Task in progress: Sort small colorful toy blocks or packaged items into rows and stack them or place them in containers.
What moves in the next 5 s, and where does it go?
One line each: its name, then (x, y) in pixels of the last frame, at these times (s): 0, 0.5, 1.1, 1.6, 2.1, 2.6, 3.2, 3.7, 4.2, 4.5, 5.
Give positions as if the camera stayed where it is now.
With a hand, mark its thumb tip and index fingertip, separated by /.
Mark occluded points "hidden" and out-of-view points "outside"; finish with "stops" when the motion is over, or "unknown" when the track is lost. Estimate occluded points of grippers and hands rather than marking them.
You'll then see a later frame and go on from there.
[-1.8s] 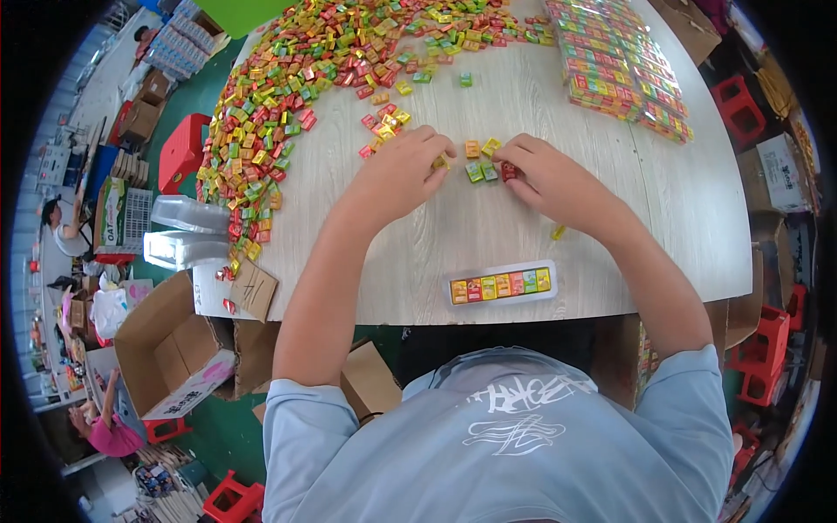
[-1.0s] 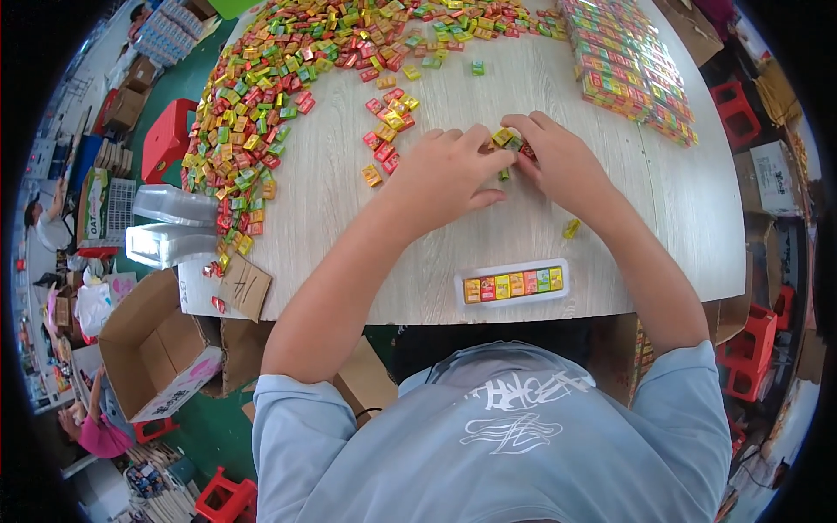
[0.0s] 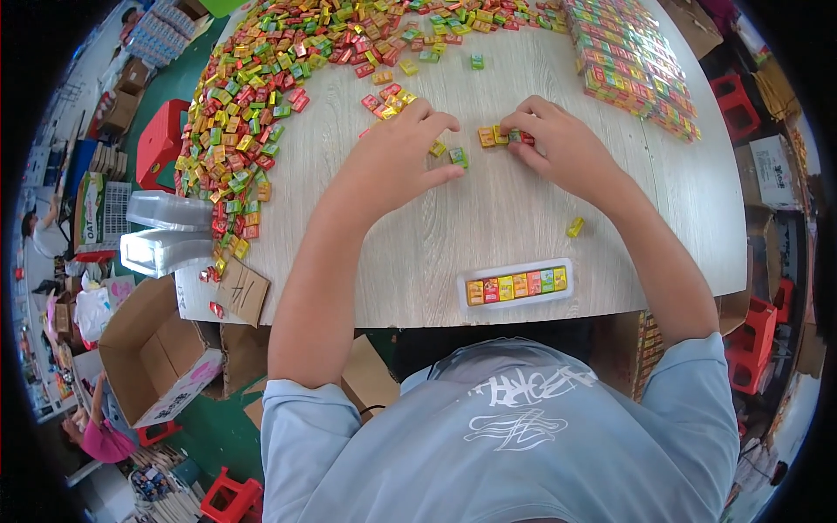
clear plastic tray: (517, 284) (517, 284) (517, 284) (517, 284) (517, 284) (517, 284) (509, 283) (504, 280) stops
row of wrapped candies: (505, 136) (499, 139) (499, 139) (495, 138) (496, 160) (488, 177) (497, 207) stops
left hand: (454, 169)/(452, 132) (452, 169)/(452, 132) (445, 168)/(452, 133) (466, 161)/(471, 125) (467, 174)/(475, 151) (467, 196)/(475, 170) (473, 302)/(472, 256) stops
right hand: (519, 145)/(509, 129) (559, 177)/(555, 152) (550, 150)/(551, 140) (527, 148)/(513, 121) (519, 175)/(507, 147) (506, 189)/(499, 164) (533, 301)/(530, 274) (532, 294)/(533, 280) (521, 300)/(530, 282) (521, 297)/(532, 280) (521, 290)/(534, 274)

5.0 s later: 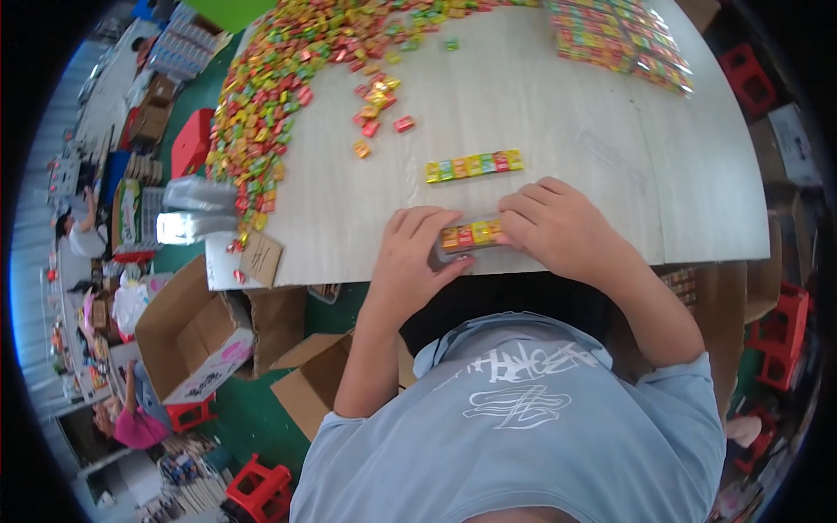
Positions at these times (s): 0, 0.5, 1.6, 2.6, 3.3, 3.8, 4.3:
row of wrapped candies: (489, 231) (616, 109) (664, 80) (664, 82) hidden hidden hidden
row of wrapped candies: (475, 166) (475, 166) (475, 166) (472, 166) (493, 234) (617, 147) (600, 156)
left hand: (465, 263)/(457, 216) (462, 263)/(445, 209) (470, 265)/(461, 223) (451, 187)/(443, 149) (481, 253)/(477, 227) (599, 155)/(608, 135) (558, 173)/(582, 147)
right hand: (507, 244)/(517, 227) (638, 126)/(630, 111) (682, 78)/(693, 61) (511, 176)/(495, 139) (522, 248)/(512, 221) (632, 168)/(638, 146) (619, 198)/(626, 165)

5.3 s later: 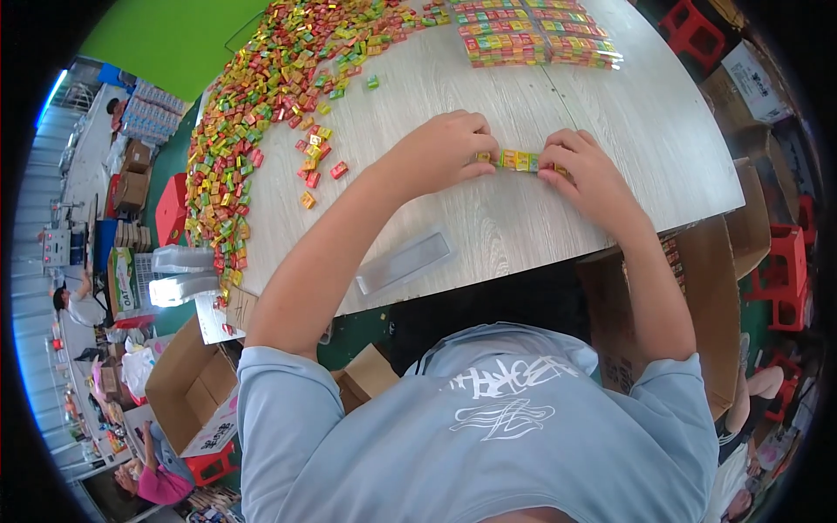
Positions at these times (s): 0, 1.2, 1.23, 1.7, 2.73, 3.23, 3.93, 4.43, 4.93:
row of wrapped candies: (518, 161) (511, 72) stops
left hand: (487, 174)/(489, 160) (340, 210)/(319, 185) (339, 209)/(319, 185) (331, 208)/(322, 201) (323, 205)/(312, 204) (323, 208)/(313, 204) (335, 213)/(321, 206) (344, 220)/(320, 207) (344, 225)/(331, 203)
right hand: (547, 175)/(549, 166) (358, 163)/(348, 158) (358, 160)/(348, 157) (349, 140)/(348, 131) (370, 141)/(367, 132) (347, 178)/(333, 171) (355, 191)/(339, 185) (358, 203)/(350, 194) (356, 206)/(346, 197)

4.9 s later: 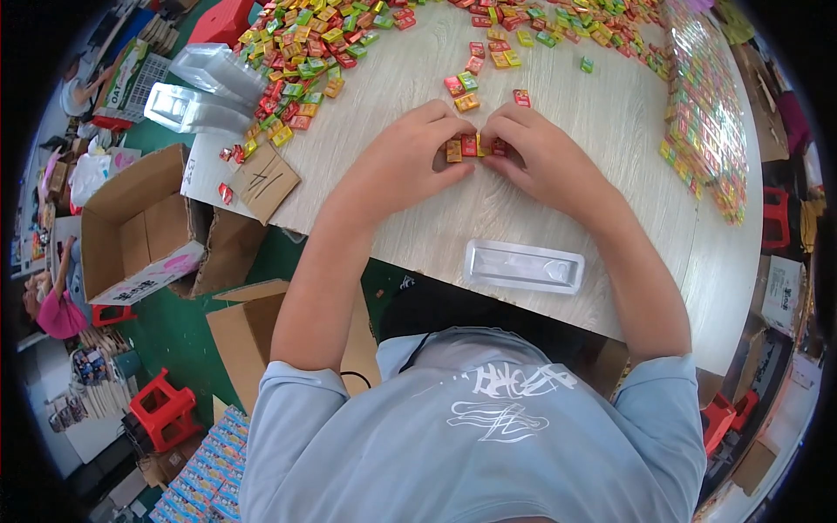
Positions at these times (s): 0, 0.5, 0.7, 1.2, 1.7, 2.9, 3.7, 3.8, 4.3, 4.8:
row of wrapped candies: (477, 146) (482, 149) (482, 148) (484, 147) (484, 147) (500, 167) (525, 253) (524, 258) (515, 257) (522, 258)
left hand: (466, 167)/(469, 135) (474, 166)/(469, 136) (474, 161)/(470, 133) (460, 130)/(454, 105) (456, 123)/(448, 106) (485, 179)/(487, 155) (504, 274)/(514, 236) (494, 280)/(505, 242) (476, 280)/(483, 245) (488, 273)/(483, 202)
right hand: (492, 159)/(493, 143) (498, 88)/(490, 73) (532, 114)/(524, 105) (498, 74)/(488, 60) (550, 124)/(542, 118) (521, 180)/(515, 156) (548, 276)/(553, 245) (548, 284)/(554, 252) (535, 312)/(549, 270) (540, 282)/(550, 254)

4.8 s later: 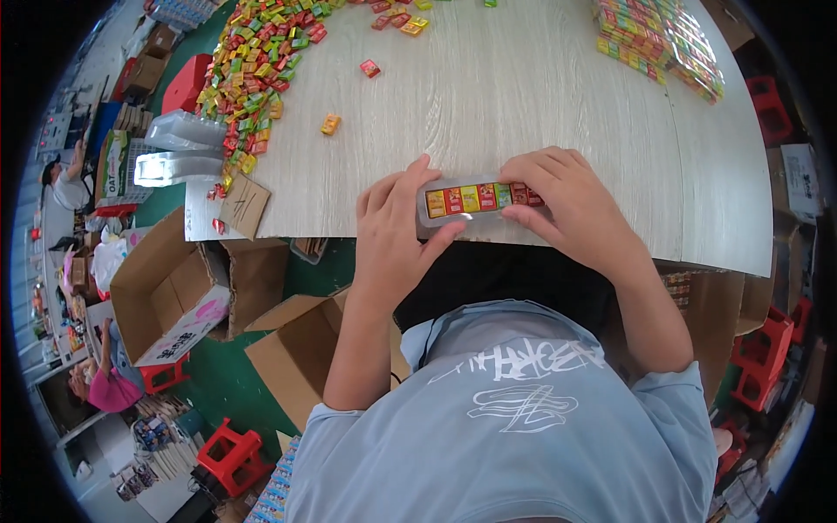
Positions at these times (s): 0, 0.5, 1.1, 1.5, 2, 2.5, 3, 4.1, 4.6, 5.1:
row of wrapped candies: (485, 197) (479, 203) (509, 198) (545, 190) (610, 175) (639, 177) (638, 64) (632, 60) stops
left hand: (460, 224)/(423, 157) (451, 227)/(420, 162) (455, 223)/(428, 166) (463, 223)/(436, 172) (469, 219)/(442, 178) (470, 216)/(444, 177) (464, 224)/(441, 168) (373, 156)/(325, 119) (419, 90)/(385, 40) (454, 130)/(438, 67)
right hand: (512, 215)/(510, 183) (512, 220)/(525, 207) (542, 215)/(552, 201) (569, 214)/(577, 198) (629, 195)/(621, 173) (655, 197)/(652, 176) (659, 88)/(657, 76) (461, 18)/outside (451, 36)/(430, 0) (468, 103)/(444, 52)

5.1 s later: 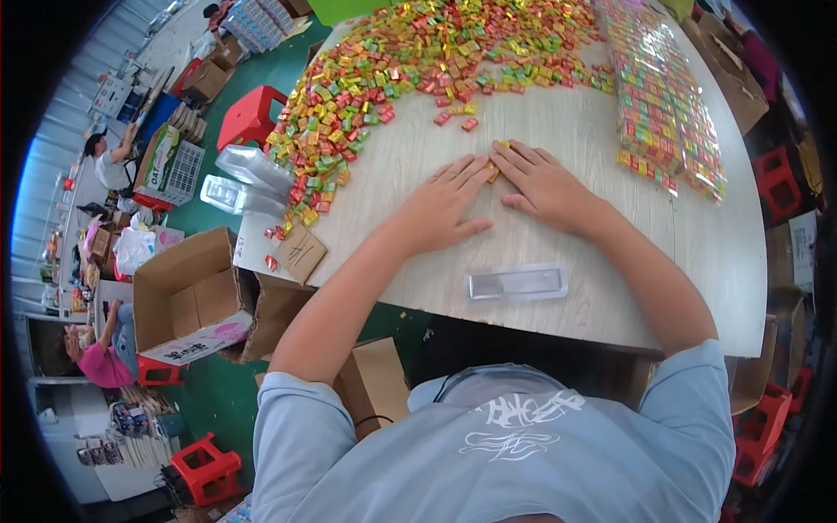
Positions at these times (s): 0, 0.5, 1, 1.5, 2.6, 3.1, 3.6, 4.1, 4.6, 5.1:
clear plastic tray: (517, 284) (517, 284) (517, 284) (517, 284) (517, 284) (516, 295) (515, 304) (523, 296) (522, 294) (517, 302)
row of wrapped candies: (496, 167) (501, 217) (503, 219) (499, 221) (507, 223) (516, 297) (518, 296) (523, 291) (520, 289) (518, 296)
left hand: (491, 224)/(486, 165) (483, 260)/(496, 215) (462, 249)/(468, 209) (474, 240)/(468, 200) (494, 239)/(497, 216) (497, 310)/(506, 285) (486, 333)/(493, 291) (494, 309)/(501, 274) (501, 306)/(505, 273) (498, 317)/(515, 274)
right hand: (506, 201)/(493, 151) (533, 248)/(512, 210) (558, 232)/(551, 207) (538, 221)/(535, 194) (521, 235)/(514, 211) (532, 312)/(528, 284) (542, 326)/(544, 299) (544, 312)/(543, 282) (535, 309)/(537, 279) (529, 317)/(531, 284)

